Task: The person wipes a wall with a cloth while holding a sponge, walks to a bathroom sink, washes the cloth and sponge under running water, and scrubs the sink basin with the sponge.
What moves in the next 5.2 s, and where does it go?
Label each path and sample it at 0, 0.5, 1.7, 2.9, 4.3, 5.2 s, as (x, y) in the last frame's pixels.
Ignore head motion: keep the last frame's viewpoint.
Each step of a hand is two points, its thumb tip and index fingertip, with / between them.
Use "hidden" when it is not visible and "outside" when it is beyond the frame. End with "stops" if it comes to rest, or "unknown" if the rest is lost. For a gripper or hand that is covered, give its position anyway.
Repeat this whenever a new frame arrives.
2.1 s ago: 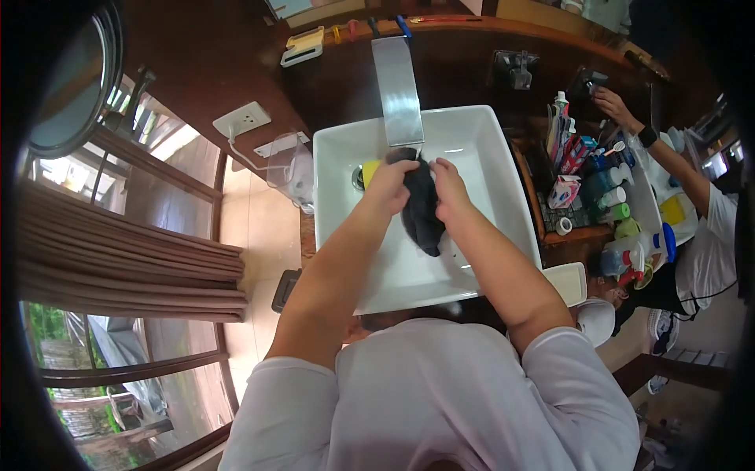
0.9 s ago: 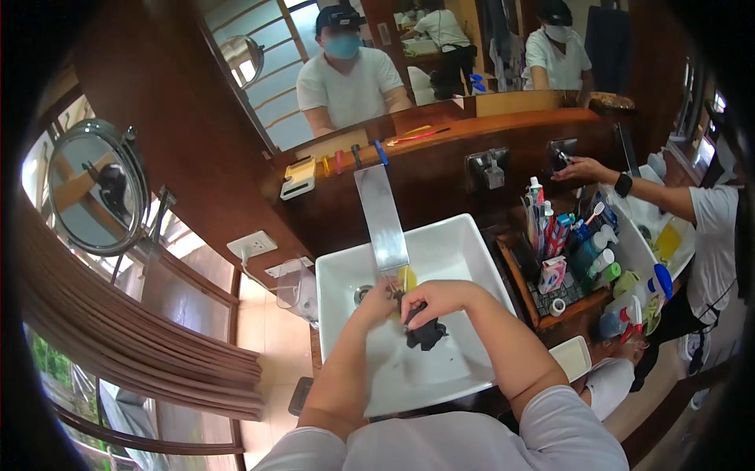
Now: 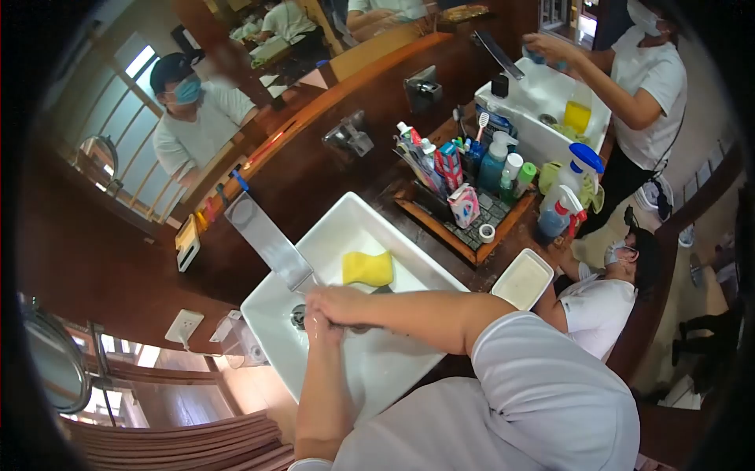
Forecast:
dark gray cloth: (357, 325) (327, 313) (343, 320) (340, 309) stops
left hand: (312, 290)/(327, 286) (303, 298)/(311, 292) (317, 300)/(324, 294) (307, 298)/(318, 290) (302, 296)/(316, 287) (320, 298)/(319, 294)
right hand: (317, 305)/(316, 302) (312, 307)/(313, 297) (311, 301)/(323, 301) (322, 290)/(328, 289) (319, 287)/(326, 285) (320, 288)/(327, 281)

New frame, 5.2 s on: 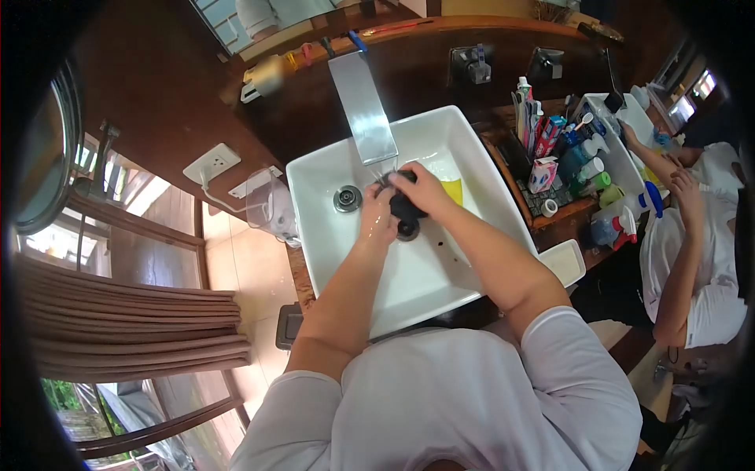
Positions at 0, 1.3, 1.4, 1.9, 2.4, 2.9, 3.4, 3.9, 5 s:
dark gray cloth: (403, 200) (406, 214) (405, 214) (404, 218) (404, 214) (412, 217) stops
right hand: (396, 175)/(402, 173) (406, 199)/(391, 181) (405, 202)/(391, 179) (402, 206)/(400, 195) (403, 207)/(401, 195) (400, 213)/(395, 199) (384, 195)/(386, 179) (391, 195)/(399, 185) (393, 191)/(398, 186)

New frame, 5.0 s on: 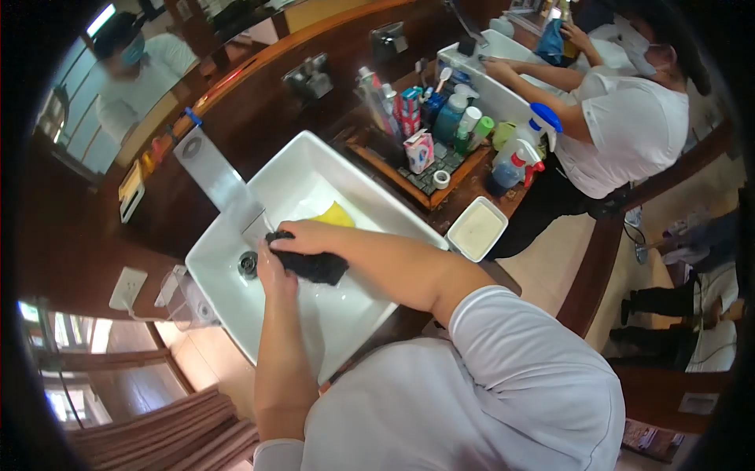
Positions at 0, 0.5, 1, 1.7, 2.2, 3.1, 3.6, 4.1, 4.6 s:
dark gray cloth: (309, 261) (287, 218) (274, 258) (272, 286) (338, 257) (260, 292) (264, 289) (253, 289) (243, 290)
yellow and green sponge: (333, 218) (333, 218) (333, 218) (333, 218) (333, 218) (302, 217) (280, 224) (304, 314) (271, 315)
round metal drain stopper: (249, 265) (249, 265) (249, 265) (249, 265) (249, 265) (248, 257) (248, 253) (228, 252) (216, 251)
left hand: (260, 238)/(274, 233) (287, 240)/(272, 228) (253, 261)/(246, 244) (255, 261)/(256, 247) (323, 230)/(325, 229) (245, 262)/(238, 250) (249, 262)/(233, 246) (239, 258)/(211, 245) (231, 260)/(201, 247)
right hand: (276, 245)/(281, 236) (283, 178)/(281, 178) (271, 225)/(269, 232) (270, 283)/(268, 287) (340, 286)/(336, 270) (311, 230)/(288, 220) (282, 242)/(272, 232) (306, 314)/(296, 323) (278, 332)/(260, 316)

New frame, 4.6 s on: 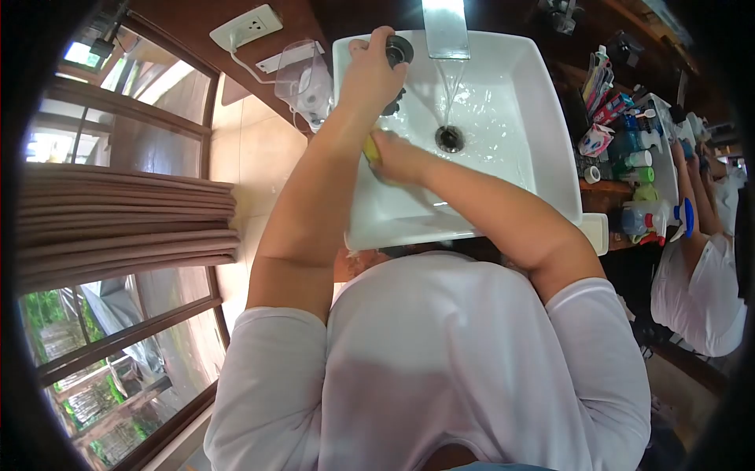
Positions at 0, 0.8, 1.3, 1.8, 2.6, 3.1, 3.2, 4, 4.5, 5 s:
dark gray cloth: (393, 102) (402, 112) (403, 110) (405, 106) (410, 100) (411, 104) (411, 103) (415, 103) (417, 103) (420, 109)
yellow and green sponge: (372, 150) (490, 155) (464, 124) (422, 96) (495, 123) (475, 99) (468, 97) (467, 81) (498, 84) (499, 163)
round metal drain stopper: (398, 51) (398, 69) (398, 66) (399, 56) (405, 62) (406, 64) (406, 64) (408, 63) (411, 63) (418, 68)
left hand: (407, 69)/(387, 35) (405, 81)/(388, 51) (405, 78)/(386, 50) (408, 71)/(387, 43) (413, 76)/(396, 47) (409, 75)/(396, 47) (411, 76)/(395, 48) (415, 75)/(398, 45) (418, 77)/(403, 47) (423, 82)/(408, 52)
right hand: (380, 166)/(372, 140) (505, 163)/(493, 156) (480, 132)/(468, 122) (410, 115)/(394, 103) (513, 129)/(500, 119) (486, 116)/(481, 101) (483, 107)/(478, 92) (483, 91)/(475, 83) (510, 95)/(508, 85) (490, 156)/(493, 141)

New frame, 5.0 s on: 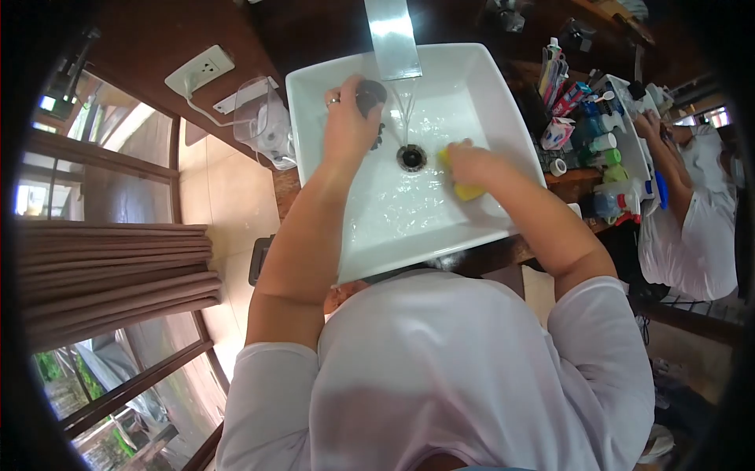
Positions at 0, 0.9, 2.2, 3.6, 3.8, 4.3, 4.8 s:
dark gray cloth: (377, 135) (381, 147) (376, 142) (367, 113) (366, 117) (372, 120) (372, 124)
yellow and green sponge: (462, 177) (461, 144) (465, 135) (362, 203) (386, 227) (451, 178) (378, 202)
round metal drain stopper: (370, 95) (381, 105) (375, 103) (345, 82) (343, 86) (352, 87) (353, 90)
left hand: (378, 107)/(359, 78) (388, 119)/(372, 89) (380, 116)/(367, 86) (361, 89)/(328, 66) (361, 93)/(326, 71) (367, 94)/(337, 70) (368, 99)/(338, 75)
right hand: (454, 169)/(454, 152) (456, 148)/(455, 134) (500, 39)/(496, 26) (386, 211)/(353, 206) (422, 229)/(385, 231) (472, 186)/(445, 175) (392, 215)/(376, 202)

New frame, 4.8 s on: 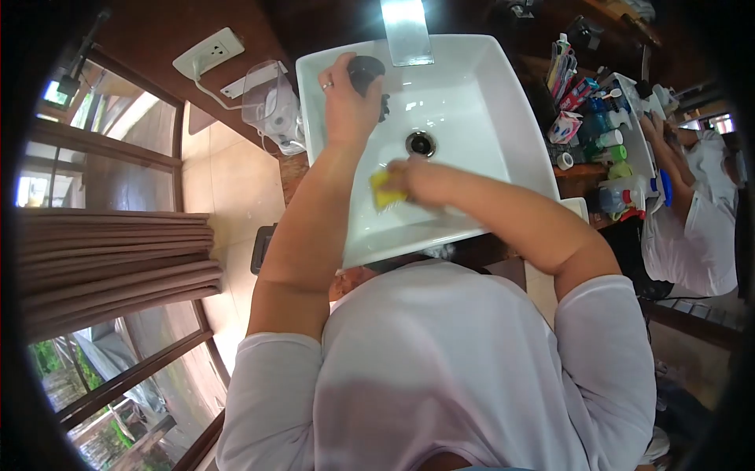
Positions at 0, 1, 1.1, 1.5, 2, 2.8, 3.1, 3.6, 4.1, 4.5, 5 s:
dark gray cloth: (383, 108) (381, 103) (382, 104) (381, 101) (374, 85) (386, 148) (380, 166) (394, 190) (462, 204) (460, 192) (372, 139)
yellow and green sponge: (387, 187) (428, 113) (423, 111) (419, 104) (385, 108) (464, 168) (498, 118) (576, 211) (582, 245) (599, 239) (595, 219)
round metal drain stopper: (366, 74) (359, 69) (361, 70) (358, 69) (336, 50) (367, 96) (379, 109) (439, 165) (502, 186) (492, 170) (432, 147)
left hand: (380, 83)/(351, 58) (374, 77)/(345, 52) (376, 78)/(346, 53) (374, 76)/(343, 51) (362, 56)/(314, 33) (388, 106)/(351, 73) (397, 127)/(376, 85) (444, 176)/(442, 150) (501, 200)/(499, 172) (488, 185)/(491, 154) (414, 139)/(425, 126)
right hand: (400, 201)/(384, 188) (413, 94)/(421, 109) (404, 97)/(415, 109) (406, 100)/(406, 101) (395, 127)/(385, 105) (477, 171)/(460, 164) (498, 138)/(486, 112) (584, 217)/(589, 200) (583, 246)/(587, 224) (597, 235)/(596, 210) (596, 217)/(593, 195)

